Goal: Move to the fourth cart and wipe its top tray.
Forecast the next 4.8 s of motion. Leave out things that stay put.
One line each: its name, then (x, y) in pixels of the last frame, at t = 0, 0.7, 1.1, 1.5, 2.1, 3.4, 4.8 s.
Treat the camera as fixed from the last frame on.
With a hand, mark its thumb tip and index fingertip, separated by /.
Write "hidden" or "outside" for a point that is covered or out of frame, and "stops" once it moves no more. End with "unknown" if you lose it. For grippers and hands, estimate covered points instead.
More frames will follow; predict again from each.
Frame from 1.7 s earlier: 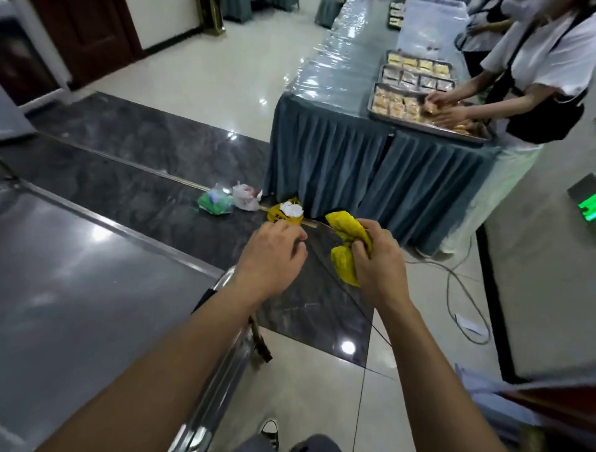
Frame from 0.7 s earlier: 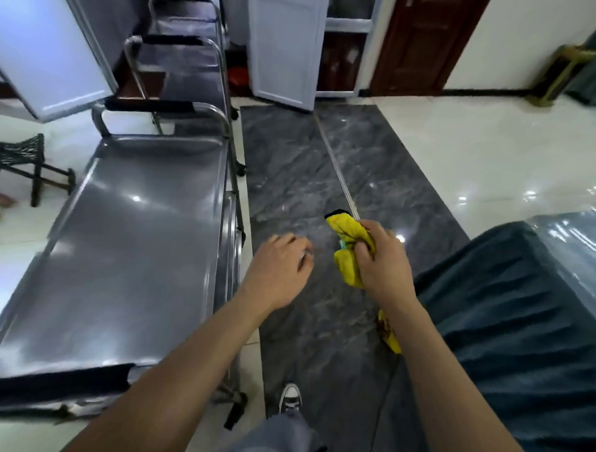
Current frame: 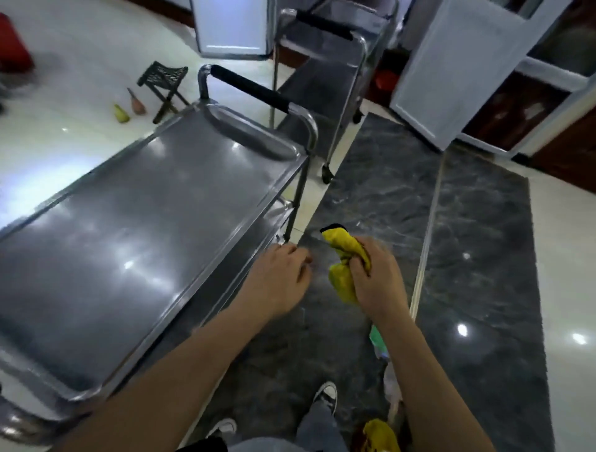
yellow cloth with black trim: (346, 260) (305, 218) (296, 226) (283, 213) (263, 214) (207, 275) (193, 346)
left hand: (309, 264)/(309, 258) (283, 232)/(281, 231) (288, 246)/(285, 247) (281, 256)/(270, 251) (268, 262)/(254, 253) (206, 342)/(181, 357) (204, 354)/(182, 371)
right hand: (353, 258)/(350, 241) (306, 211)/(295, 204) (296, 220)/(286, 218) (284, 207)/(276, 207) (265, 213)/(258, 204) (206, 278)/(194, 268) (194, 345)/(179, 355)

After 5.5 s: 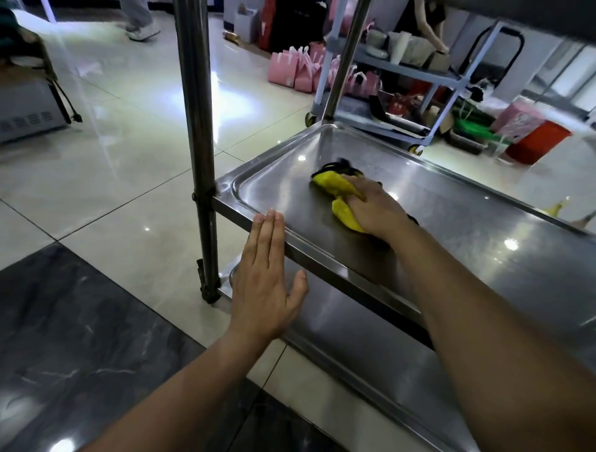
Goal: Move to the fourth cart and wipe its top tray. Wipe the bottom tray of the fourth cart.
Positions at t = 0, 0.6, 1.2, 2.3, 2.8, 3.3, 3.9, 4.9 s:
yellow cloth with black trim: (343, 193) (360, 222) (385, 265) (520, 293) (581, 343) outside outside (434, 397)
left hand: (301, 264)/(276, 215) (301, 266)/(276, 217) (307, 266)/(281, 219) (416, 309)/(399, 266) (420, 312)/(406, 270) (420, 314)/(408, 274) outside/(467, 431) outside/(414, 421)
right hand: (341, 194)/(338, 173) (353, 236)/(344, 208) (402, 261)/(394, 230) (523, 300)/(519, 272) (581, 355)/(571, 320) outside outside (435, 410)/(436, 381)

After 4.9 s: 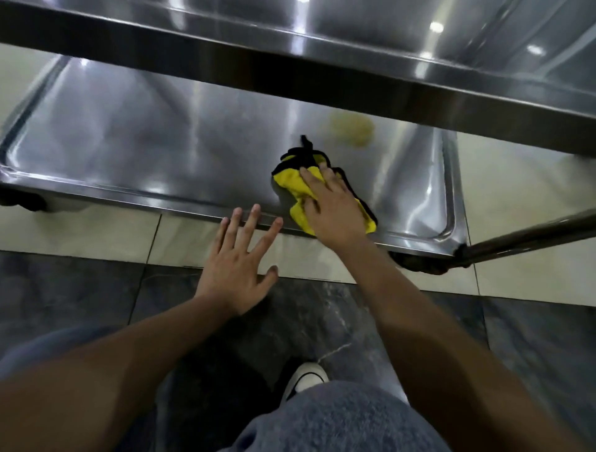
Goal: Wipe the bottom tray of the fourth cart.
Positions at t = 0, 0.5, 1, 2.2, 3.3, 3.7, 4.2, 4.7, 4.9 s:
yellow cloth with black trim: (305, 186) (354, 178) (410, 181) (131, 153) (90, 122) (83, 149) (124, 159) (244, 152) (236, 145)
left hand: (278, 266)/(276, 217) (280, 269)/(276, 219) (286, 269)/(281, 217) (76, 209)/(20, 176) (63, 208)/(12, 175) (73, 211)/(22, 177) (77, 210)/(26, 176) (131, 224)/(92, 181) (144, 227)/(102, 183)
right hand: (308, 199)/(305, 169) (343, 184)/(351, 158) (401, 187)/(422, 169) (138, 160)/(111, 135) (83, 144)/(73, 119) (94, 166)/(75, 143) (128, 170)/(116, 141) (237, 160)/(244, 133) (216, 151)/(225, 125)

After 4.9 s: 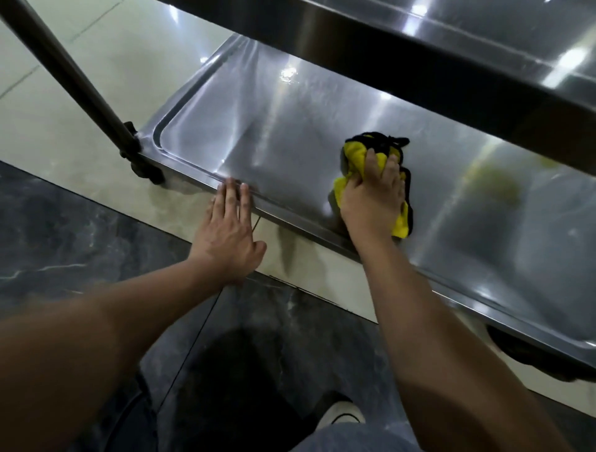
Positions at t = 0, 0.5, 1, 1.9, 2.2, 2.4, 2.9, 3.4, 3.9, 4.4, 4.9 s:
yellow cloth with black trim: (371, 175) (404, 195) (420, 209) (582, 274) (537, 296) (433, 246) (341, 178) (203, 115) (294, 128) (195, 129) (287, 143)
left hand: (264, 234)/(241, 182) (267, 238)/(243, 185) (363, 279)/(350, 220) (365, 284)/(350, 222) (369, 285)/(351, 223) (369, 285)/(352, 222) (258, 218)/(242, 173) (256, 222)/(239, 171) (255, 220)/(239, 172) (254, 218)/(239, 173) (257, 212)/(238, 172)
right hand: (350, 176)/(364, 151) (388, 198)/(405, 173) (435, 224)/(444, 196) (573, 276)/(594, 254) (515, 294)/(536, 272) (416, 254)/(431, 225) (336, 183)/(342, 156) (207, 126)/(193, 103) (290, 133)/(291, 107) (211, 127)/(193, 109) (289, 154)/(284, 127)

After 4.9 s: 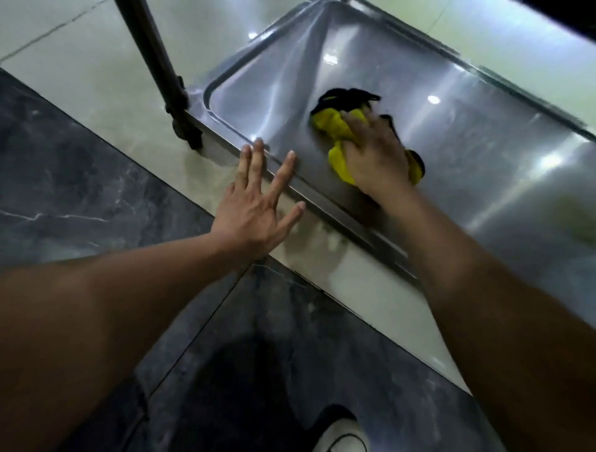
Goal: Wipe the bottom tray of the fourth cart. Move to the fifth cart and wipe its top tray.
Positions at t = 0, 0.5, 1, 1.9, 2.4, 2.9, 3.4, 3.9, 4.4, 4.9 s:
yellow cloth with black trim: (348, 130) (471, 241) (552, 297) hidden hidden hidden hidden hidden hidden hidden
right hand: (348, 144)/(348, 112) (481, 257)/(488, 224) (565, 310)/(581, 290) unknown

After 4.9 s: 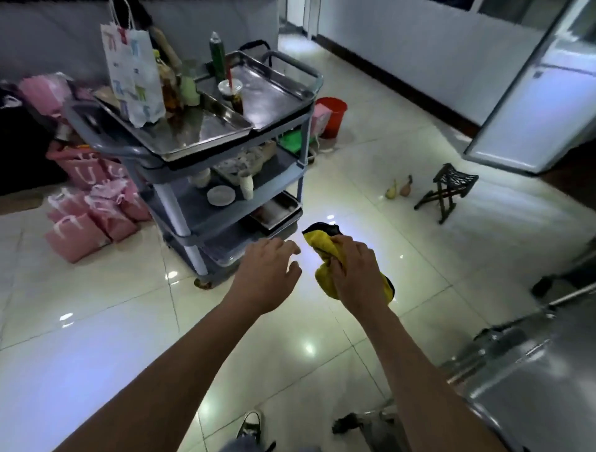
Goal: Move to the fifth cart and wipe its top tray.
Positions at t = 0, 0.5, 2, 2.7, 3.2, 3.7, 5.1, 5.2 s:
yellow cloth with black trim: (328, 258) (418, 200) (512, 264) (474, 326) (507, 384) (502, 354) (508, 350) (517, 367)
left hand: (300, 254)/(301, 243) (402, 181)/(406, 178) (526, 243)/(529, 250) (476, 311)/(482, 319) (488, 338)/(503, 341) stops
right hand: (339, 253)/(341, 236) (425, 201)/(431, 191) (515, 265)/(523, 272) (474, 326)/(481, 334) (508, 383)/(517, 395) (496, 349)/(509, 355) (503, 348)/(516, 352) (512, 362)/(526, 371)

